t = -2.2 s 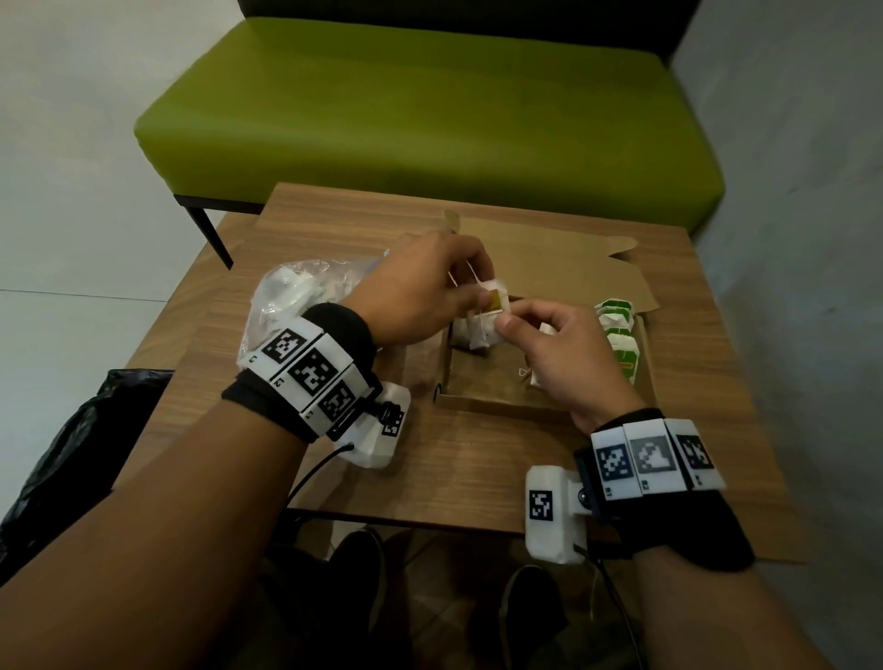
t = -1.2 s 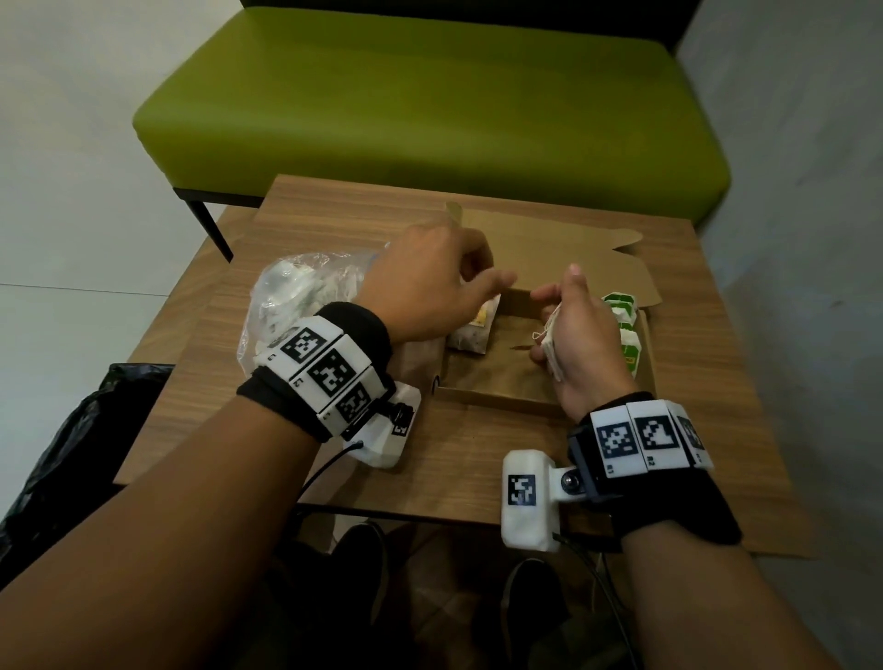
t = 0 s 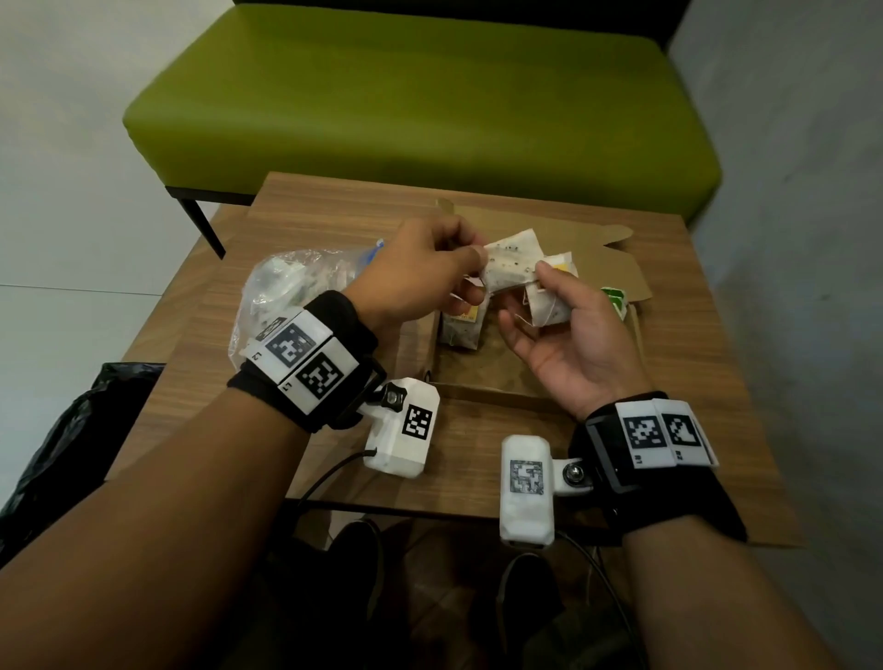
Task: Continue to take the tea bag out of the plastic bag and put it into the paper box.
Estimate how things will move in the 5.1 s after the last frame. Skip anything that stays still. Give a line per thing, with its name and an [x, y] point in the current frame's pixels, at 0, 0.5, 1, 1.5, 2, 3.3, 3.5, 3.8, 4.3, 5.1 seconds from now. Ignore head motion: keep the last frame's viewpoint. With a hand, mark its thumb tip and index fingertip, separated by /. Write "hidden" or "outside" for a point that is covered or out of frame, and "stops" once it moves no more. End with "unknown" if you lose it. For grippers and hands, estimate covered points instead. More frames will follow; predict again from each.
tea bag with orange tag: [509, 261] [491, 227] [485, 196] [511, 225] [472, 218] [503, 269] [507, 267] [505, 261] [468, 329] [464, 338]
tea bag with orange tag: [550, 292] [536, 301] [571, 321] [531, 300] [520, 305] [572, 273] [578, 273] [575, 274] [525, 328] [509, 319]
left hand: [482, 251]/[486, 258] [462, 228]/[490, 229] [467, 190]/[465, 199] [498, 237]/[504, 227] [467, 221]/[461, 217] [488, 290]/[520, 263] [499, 277]/[518, 258] [507, 266]/[510, 259] [462, 287]/[451, 290] [457, 320]/[446, 312]
right hand: [534, 263]/[520, 262] [518, 282]/[499, 256] [563, 273]/[569, 279] [483, 283]/[478, 262] [462, 298]/[466, 308] [527, 258]/[530, 254] [529, 258]/[534, 255] [526, 259]/[533, 258] [469, 326]/[478, 335] [470, 327]/[483, 322]

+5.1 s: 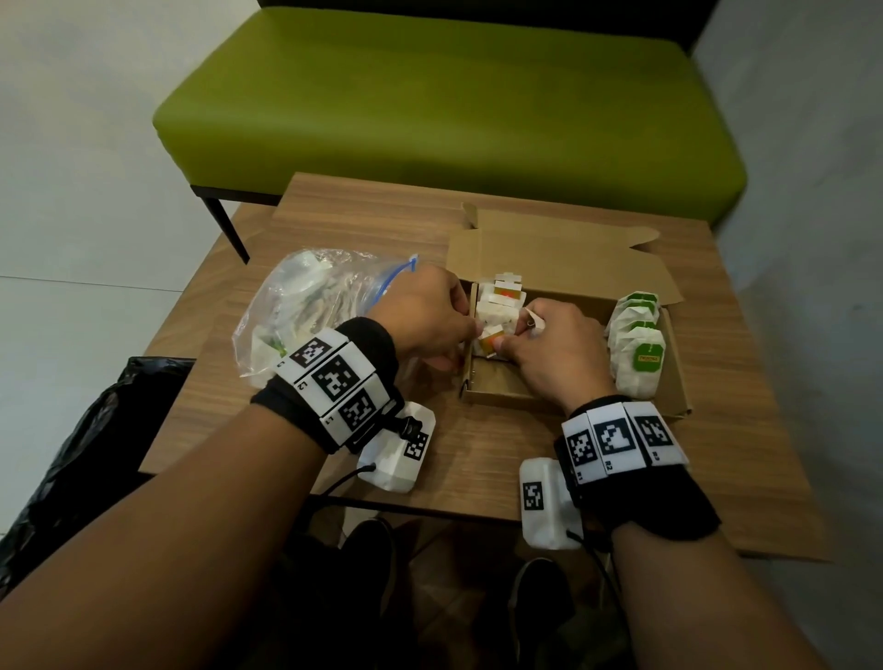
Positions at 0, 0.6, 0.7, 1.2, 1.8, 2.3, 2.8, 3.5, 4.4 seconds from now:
tea bag with orange tag: [534, 322] [547, 304] [548, 306] [526, 293] [515, 307] [549, 278] [542, 286] [535, 302] [551, 272]
left hand: [482, 322]/[472, 314] [538, 290]/[544, 267] [539, 285]/[536, 282] [516, 270]/[510, 279] [520, 298]/[521, 289] [525, 289]/[518, 278] [519, 255]/[520, 261] [517, 262]/[517, 265] [530, 289]/[516, 264]
right hand: [494, 329]/[508, 325] [530, 329]/[520, 285] [523, 327]/[515, 286] [530, 304]/[521, 301] [529, 312]/[528, 306] [552, 289]/[547, 285] [541, 293]/[534, 279] [529, 290]/[518, 288] [559, 274]/[548, 265]

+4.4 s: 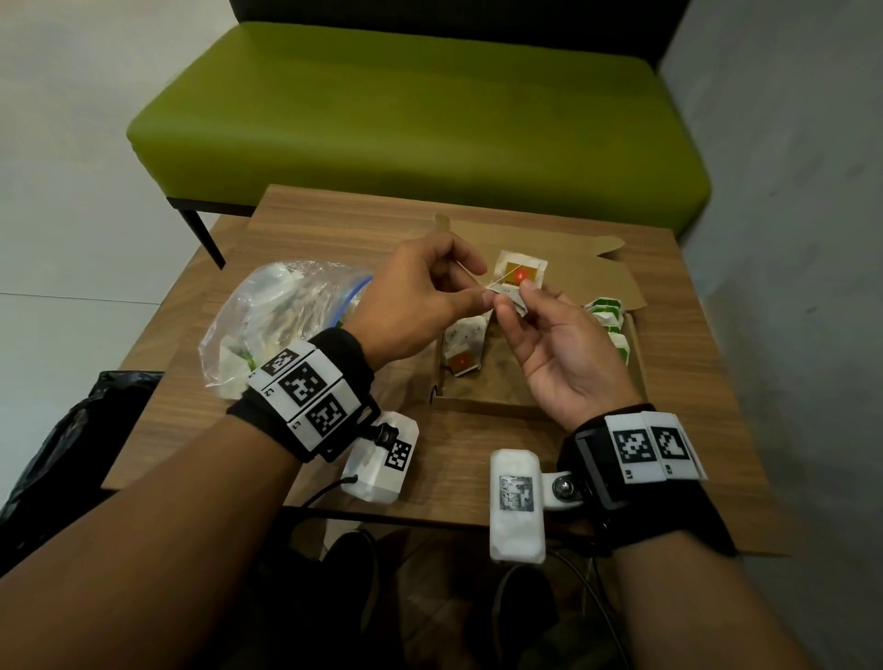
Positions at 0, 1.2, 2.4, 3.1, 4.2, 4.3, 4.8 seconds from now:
tea bag with orange tag: [515, 280] [511, 275] [505, 282] [505, 281] [479, 343] [476, 349] [465, 353]
left hand: [494, 297]/[481, 273] [486, 295]/[476, 254] [480, 278]/[486, 270] [479, 296]/[490, 283] [459, 297]/[446, 298] [459, 309]/[445, 309] [447, 320]/[442, 319]
right hand: [522, 282]/[513, 273] [513, 279]/[505, 269] [508, 283]/[506, 269] [509, 281]/[515, 267] [488, 333]/[483, 321] [478, 338]/[474, 328] [459, 367]/[487, 333]

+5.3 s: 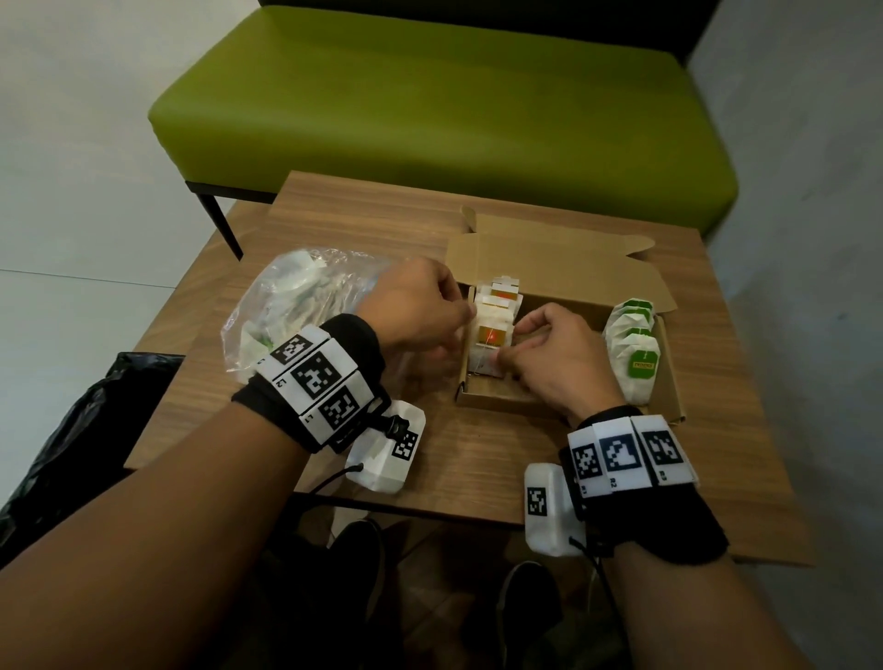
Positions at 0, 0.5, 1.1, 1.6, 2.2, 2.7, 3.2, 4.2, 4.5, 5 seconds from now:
clear zip plastic bag: [298, 303] [298, 303] [305, 331] [292, 325] [309, 323] [328, 300] stops
tea bag with orange tag: hidden hidden hidden hidden hidden [429, 276] [552, 288] [499, 352] [493, 351] [489, 356]
tea bag with orange tag: hidden hidden hidden hidden [393, 292] [504, 256] [578, 317] [553, 333] [540, 337] [520, 341]
left hand: [475, 301]/[467, 304] [321, 232]/[287, 225] [292, 305]/[296, 308] [288, 284]/[293, 287] [290, 284]/[297, 287] [315, 201]/[288, 195] [521, 283]/[520, 280] [505, 330]/[506, 321] [496, 317]/[496, 314] [487, 325]/[486, 323]
right hand: [486, 349]/[511, 327] [383, 310]/[378, 313] [337, 363]/[359, 361] [351, 318]/[352, 313] [366, 318]/[349, 311] [451, 274]/[454, 264] [597, 265]/[530, 283] [510, 346]/[518, 350] [508, 350]/[512, 357] [476, 370]/[498, 359]

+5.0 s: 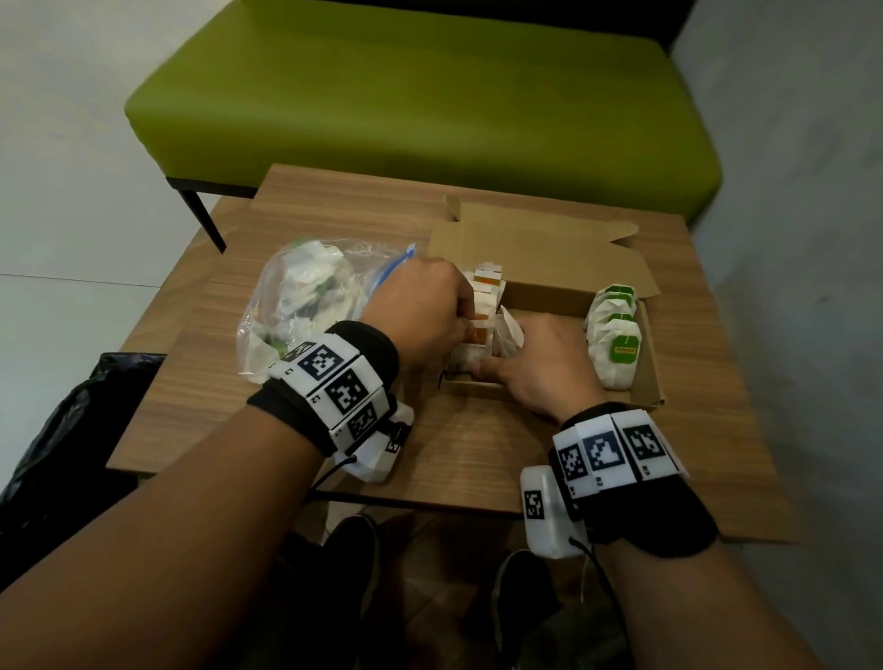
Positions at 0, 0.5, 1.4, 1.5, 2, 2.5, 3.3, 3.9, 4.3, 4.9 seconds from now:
tea bag with orange tag: [506, 330] [554, 296] [505, 292] [509, 298] [487, 309] [514, 258] [476, 232] [516, 291] [513, 286] [476, 352]
tea bag with green tag: hidden hidden [582, 313] [568, 302] [561, 294] [567, 291] [545, 302] [587, 277] [584, 279] [515, 334]
left hand: [473, 315]/[471, 313] [505, 259]/[503, 256] [492, 264]/[498, 281] [506, 274]/[502, 281] [505, 268]/[494, 248] [506, 247]/[497, 259] [458, 216]/[461, 223] [504, 268]/[501, 282] [510, 279]/[502, 283] [456, 297]/[450, 299]
right hand: [462, 361]/[484, 349] [518, 316]/[508, 304] [548, 286]/[526, 290] [531, 279]/[512, 298] [515, 292]/[506, 282] [514, 283]/[514, 290] [501, 300]/[483, 281] [532, 267]/[533, 269] [527, 270]/[537, 269] [473, 351]/[489, 362]

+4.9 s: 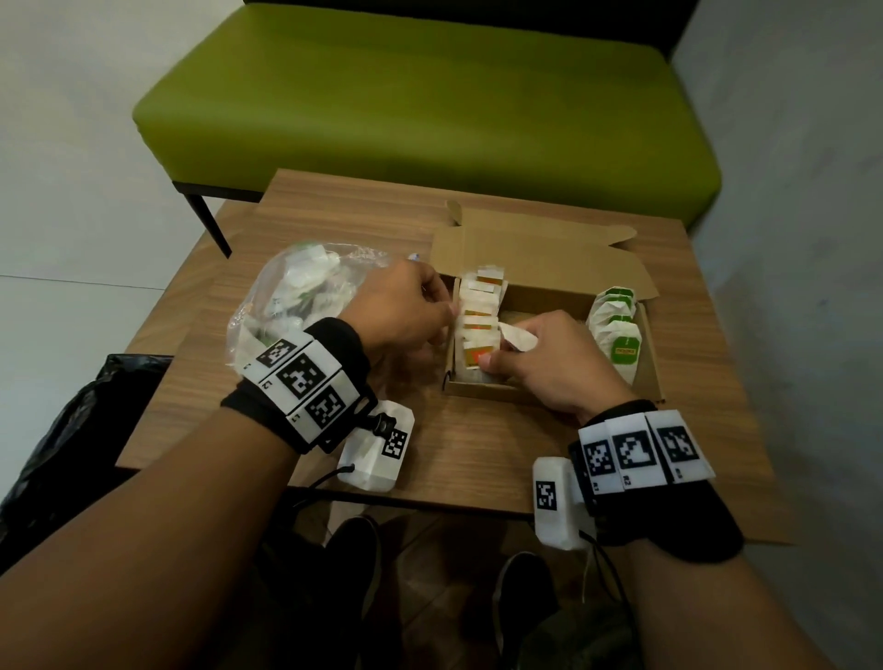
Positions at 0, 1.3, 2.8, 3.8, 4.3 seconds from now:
tea bag with green tag: [517, 337] [531, 277] [497, 283] [498, 288] [570, 302]
left hand: [460, 301]/[454, 302] [512, 250]/[516, 271] [509, 252]/[511, 285] [504, 254]/[505, 272] [517, 255]/[505, 270]
right hand: [476, 353]/[491, 365] [508, 315]/[499, 317] [554, 249]/[532, 297] [515, 278]/[534, 268] [576, 295]/[591, 290]

